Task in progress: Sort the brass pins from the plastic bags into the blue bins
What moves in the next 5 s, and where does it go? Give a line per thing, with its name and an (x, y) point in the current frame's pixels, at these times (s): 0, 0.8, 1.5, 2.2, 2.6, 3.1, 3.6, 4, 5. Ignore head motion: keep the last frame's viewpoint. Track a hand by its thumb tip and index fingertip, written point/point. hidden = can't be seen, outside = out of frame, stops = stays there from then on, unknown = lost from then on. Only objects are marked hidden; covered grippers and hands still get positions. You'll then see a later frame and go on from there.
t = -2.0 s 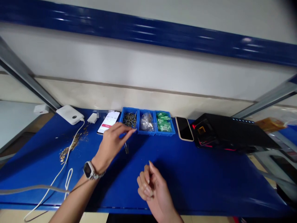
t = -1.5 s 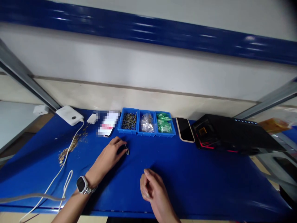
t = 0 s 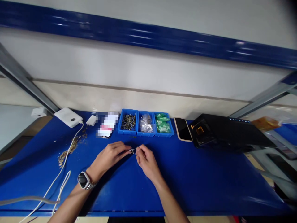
few brass pins: (133, 150) (135, 155) (140, 161) hidden hidden hidden hidden hidden hidden
brass pin: hidden (140, 147) (140, 147) (140, 149) (139, 150) (140, 158) (142, 161) (136, 173) hidden
left hand: (130, 153)/(132, 150) (131, 158)/(135, 155) (134, 165)/(142, 159) (131, 126)/(130, 120) (133, 154)/(137, 146) (137, 161)/(141, 159) (138, 165)/(144, 157) (136, 164)/(142, 158) (134, 133)/(130, 137)
right hand: (137, 146)/(138, 155) (139, 154)/(141, 165) (142, 160)/(146, 173) (142, 153)/(141, 150) (140, 152)/(140, 153) (140, 164)/(141, 159) (145, 158)/(145, 162) (144, 163)/(144, 179) (145, 165)/(141, 179)

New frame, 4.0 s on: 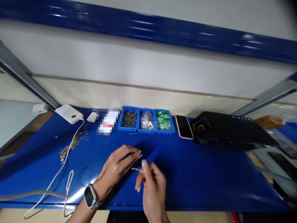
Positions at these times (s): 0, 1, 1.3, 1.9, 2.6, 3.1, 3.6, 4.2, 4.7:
brass pin: (133, 133) (133, 134) (133, 134) (140, 148) (137, 158) (143, 155) (142, 159) hidden hidden
left hand: (136, 161)/(143, 155) (135, 130)/(131, 134) (133, 137)/(133, 135) (138, 153)/(139, 150) (136, 160)/(140, 157) (137, 163)/(143, 155) (139, 162)/(143, 158) (135, 137)/(133, 139) (136, 146)/(135, 146)
right hand: (144, 160)/(144, 175) (145, 162)/(141, 175) (144, 163)/(142, 177) (139, 151)/(138, 152) (140, 158)/(142, 169) (146, 154)/(148, 162) (144, 162)/(143, 178) (158, 157)/(159, 167) (172, 130)/(174, 135)

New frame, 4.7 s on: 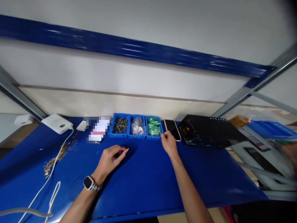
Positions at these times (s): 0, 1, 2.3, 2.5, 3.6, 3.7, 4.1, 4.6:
blue plastic bin: (155, 128) (141, 161) (153, 128) stops
pile of green plastic bags: (154, 126) (132, 165) (135, 173) (139, 171) stops
left hand: (127, 151)/(127, 152) (133, 146)/(136, 139) (145, 169)/(141, 151) (143, 165)/(141, 153) (142, 164)/(140, 156) stops
right hand: (162, 134)/(163, 138) (137, 177)/(148, 158) (155, 134)/(159, 130) (163, 134)/(169, 126) (164, 136)/(176, 127) (165, 135)/(180, 125) (160, 137)/(174, 126) (161, 137)/(175, 127)

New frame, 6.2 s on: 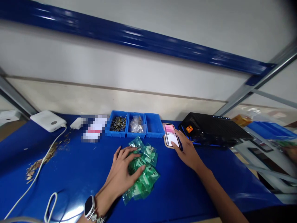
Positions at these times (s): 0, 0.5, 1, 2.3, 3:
small green plastic bag: hidden hidden hidden (144, 144) (144, 155)
left hand: (143, 166)/(142, 157) (144, 167)/(142, 157) (143, 166)/(142, 157) (140, 146)/(141, 143) (137, 156)/(142, 155)
right hand: (173, 143)/(173, 131) (173, 148)/(173, 136) (166, 141)/(176, 128) (146, 151)/(143, 154) (148, 157)/(144, 155)

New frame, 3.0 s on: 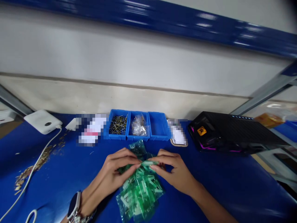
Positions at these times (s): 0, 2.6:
blue plastic bin: (139, 126) (132, 154)
bunch of clear plastic bags: (139, 126) (151, 148)
left hand: (138, 166)/(144, 166) (134, 187)/(140, 174)
right hand: (151, 167)/(147, 164) (147, 154)/(134, 139)

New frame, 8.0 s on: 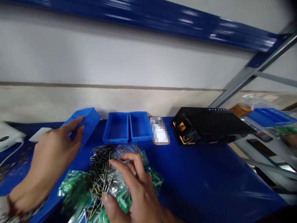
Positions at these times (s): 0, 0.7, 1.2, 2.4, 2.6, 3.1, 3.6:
blue plastic bin: (83, 125) (92, 127) stops
left hand: (83, 126)/(82, 117) (101, 132)/(102, 121) (110, 147)/(112, 129) (103, 144)/(101, 129) (104, 144)/(99, 130) (105, 146)/(101, 131) (105, 147)/(101, 132)
right hand: (107, 200)/(111, 161) (107, 200)/(107, 167) (126, 160)/(131, 136) (134, 142)/(132, 127) (157, 138)/(156, 130) (160, 145)/(161, 134) (161, 148)/(161, 138)

